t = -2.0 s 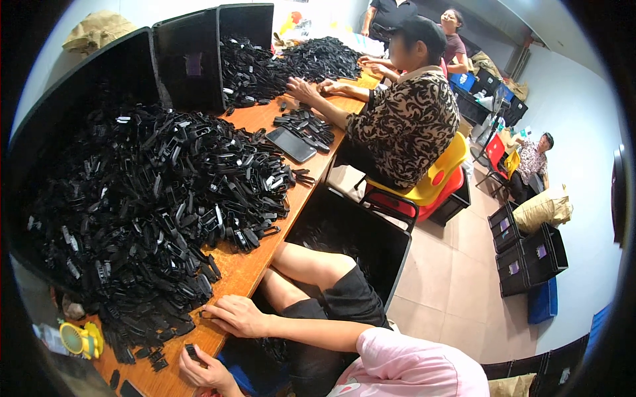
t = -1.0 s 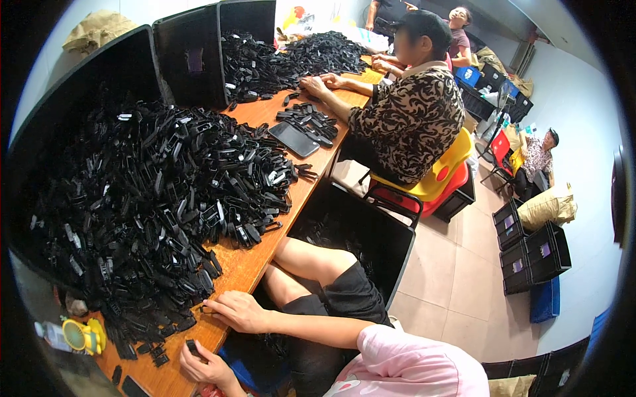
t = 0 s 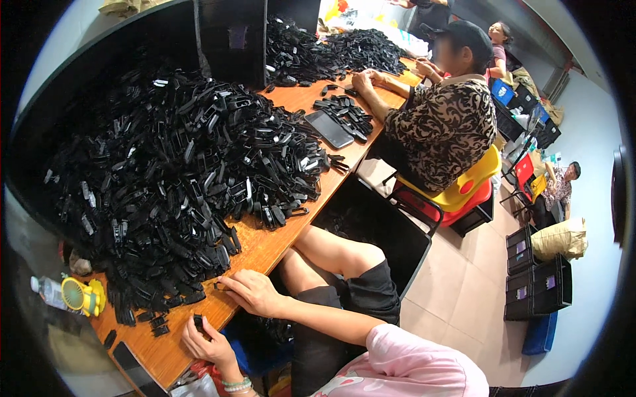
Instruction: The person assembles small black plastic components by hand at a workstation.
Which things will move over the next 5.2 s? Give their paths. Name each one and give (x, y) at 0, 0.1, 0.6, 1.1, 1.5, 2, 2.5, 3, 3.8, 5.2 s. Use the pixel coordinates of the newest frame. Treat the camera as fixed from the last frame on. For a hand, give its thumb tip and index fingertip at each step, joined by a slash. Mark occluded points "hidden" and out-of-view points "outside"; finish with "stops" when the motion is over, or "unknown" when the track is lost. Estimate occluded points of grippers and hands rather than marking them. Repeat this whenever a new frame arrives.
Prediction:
black plastic clip body: (199, 323) (199, 323) (200, 323) (200, 322) (201, 323) (200, 323) (201, 325) (212, 315) (226, 320) hidden
black plastic clip frame: (221, 287) (220, 286) (221, 286) (220, 286) (220, 286) (219, 286) (219, 287) (235, 299) (236, 313) hidden
left hand: (200, 317)/(188, 316) (200, 317)/(189, 316) (201, 318)/(188, 317) (202, 319)/(189, 318) (202, 319)/(189, 318) (201, 318)/(189, 319) (202, 320)/(190, 319) (218, 317)/(206, 311) (236, 320)/(223, 311) (204, 310)/(202, 301)
right hand: (229, 292)/(221, 275) (229, 293)/(220, 276) (228, 293)/(219, 274) (229, 293)/(219, 275) (229, 293)/(220, 275) (229, 293)/(219, 275) (229, 294)/(219, 277) (241, 304)/(226, 292) (250, 317)/(229, 305) (253, 256)/(252, 247)

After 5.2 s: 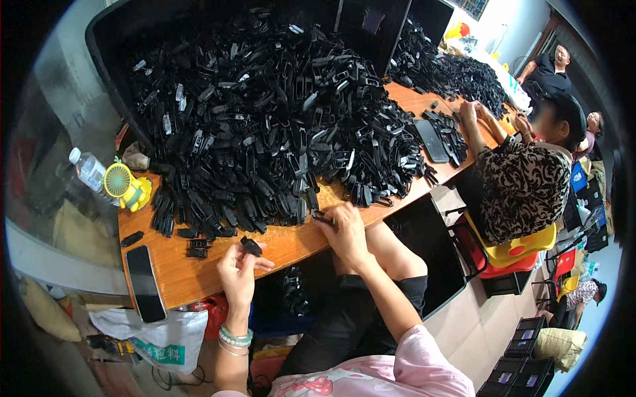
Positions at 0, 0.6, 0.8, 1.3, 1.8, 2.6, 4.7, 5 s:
black plastic clip body: (251, 246) (283, 257) (283, 260) (275, 272) hidden hidden hidden hidden
black plastic clip frame: (323, 218) (295, 256) (294, 258) (285, 271) hidden hidden hidden hidden
black plastic clip body: hidden hidden hidden hidden hidden (225, 231) (232, 235) (273, 254)
black plastic clip frame: hidden hidden hidden hidden hidden hidden (305, 202) (286, 254)
left hand: (251, 251)/(253, 242) (286, 265)/(283, 253) (285, 268)/(279, 256) (275, 273)/(273, 258) (202, 234)/(201, 221) (258, 255)/(254, 234) (241, 242)/(231, 236) (278, 265)/(270, 249)
right hand: (322, 223)/(327, 213) (299, 264)/(287, 240) (300, 268)/(287, 246) (286, 276)/(281, 259) (307, 228)/(310, 229) (318, 208)/(313, 193) (302, 208)/(305, 197) (290, 264)/(279, 240)

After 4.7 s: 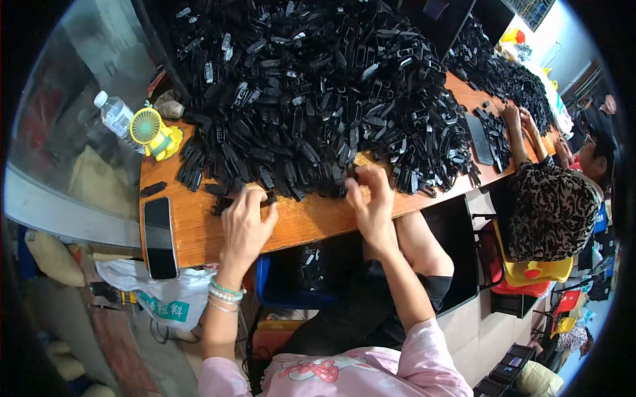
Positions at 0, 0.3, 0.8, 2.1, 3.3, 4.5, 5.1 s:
black plastic clip body: (267, 198) (310, 227) (307, 231) hidden hidden hidden hidden
black plastic clip frame: (352, 176) (323, 228) (315, 232) hidden hidden hidden hidden
black plastic clip body: hidden hidden hidden (265, 187) (311, 228) (322, 238) hidden
black plastic clip frame: hidden hidden hidden (367, 135) (324, 229) (332, 240) hidden
left hand: (274, 207)/(265, 199) (312, 239)/(307, 220) (312, 239)/(304, 225) (270, 189)/(262, 198) (311, 236)/(305, 220) (324, 242)/(323, 226) (281, 192)/(280, 186)
right hand: (348, 181)/(353, 171) (325, 240)/(318, 212) (328, 246)/(318, 220) (360, 122)/(368, 122) (327, 243)/(319, 212) (329, 250)/(330, 227) (386, 183)/(384, 175)

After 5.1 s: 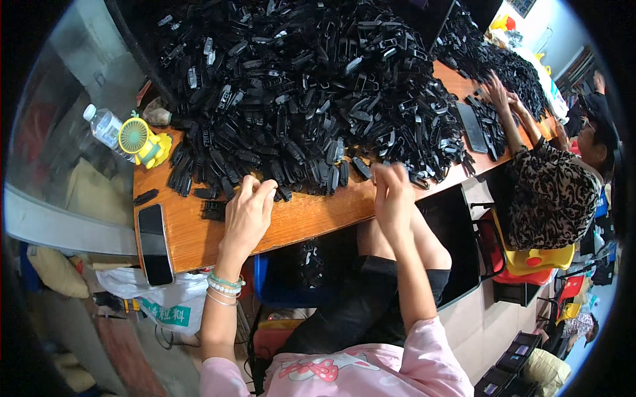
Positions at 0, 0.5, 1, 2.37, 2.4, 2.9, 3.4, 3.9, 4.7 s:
black plastic clip body: hidden (255, 204) (300, 218) (311, 239) (311, 240) (310, 242) hidden hidden hidden
black plastic clip frame: hidden hidden (357, 153) (321, 240) (321, 242) (316, 242) hidden hidden hidden
ribbed black plastic clip body: (212, 215) (212, 215) (212, 215) (212, 215) (212, 215) (212, 215) (212, 215) (243, 210) (319, 217)
black plastic clip frame: hidden hidden hidden hidden hidden hidden hidden (383, 175) (332, 218)
left hand: (272, 192)/(271, 186) (260, 204)/(251, 196) (302, 229)/(296, 207) (313, 250)/(303, 238) (312, 250)/(302, 240) (318, 244)/(312, 235) (278, 239)/(284, 237) (242, 213)/(235, 202) (319, 229)/(313, 214)
right hand: (378, 177)/(375, 170) (365, 168)/(356, 156) (362, 157)/(357, 145) (330, 250)/(321, 228) (329, 250)/(320, 227) (323, 255)/(312, 229) (323, 264)/(321, 249) (394, 177)/(391, 171) (332, 231)/(324, 201)

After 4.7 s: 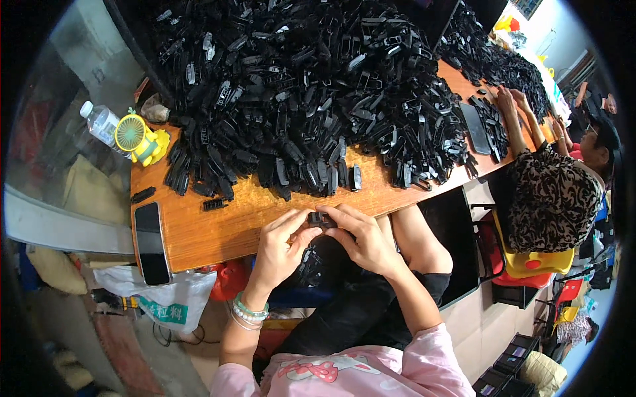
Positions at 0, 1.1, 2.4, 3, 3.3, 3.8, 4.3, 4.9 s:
left hand: (315, 232)/(309, 216) (352, 194)/(348, 179) (399, 192)/(406, 154) (376, 193)/(384, 156) (381, 193)/(386, 153) (389, 201)/(400, 163) (387, 196)/(395, 162) (314, 185)/(303, 170)
right hand: (328, 233)/(320, 203) (342, 247)/(343, 238) (397, 145)/(399, 124) (373, 151)/(375, 127) (392, 148)/(396, 133) (440, 137)/(451, 129) (414, 157)/(412, 134) (401, 165)/(406, 148)

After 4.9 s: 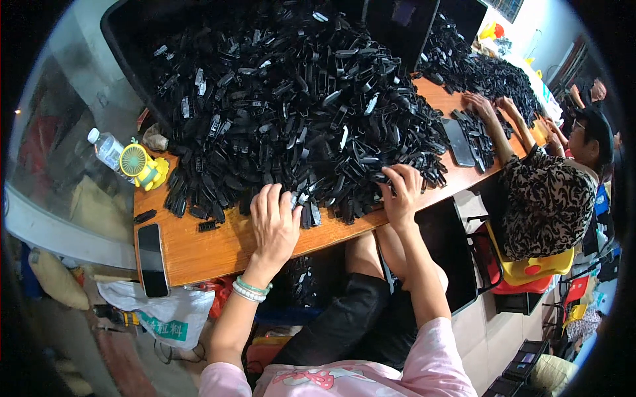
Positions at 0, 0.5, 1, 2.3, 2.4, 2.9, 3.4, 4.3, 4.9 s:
black plastic clip body: hidden hidden hidden hidden hidden (344, 159) (263, 214) (291, 249) (290, 271)
black plastic clip frame: hidden (378, 170) (372, 165) (392, 158) (401, 158) (431, 153) (338, 207) (303, 250) (301, 270)
left hand: (298, 207)/(288, 193) (288, 207)/(274, 201) (284, 210)/(273, 202) (342, 194)/(343, 190) (370, 173)/(372, 148) (346, 164)/(343, 152) (267, 209)/(267, 209) (293, 255)/(286, 241) (286, 272)/(289, 263)
right hand: (382, 184)/(385, 167) (373, 170)/(380, 157) (366, 164)/(375, 154) (386, 153)/(394, 149) (386, 156)/(392, 151) (424, 148)/(421, 139) (343, 210)/(334, 197) (306, 260)/(300, 238) (297, 282)/(296, 259)

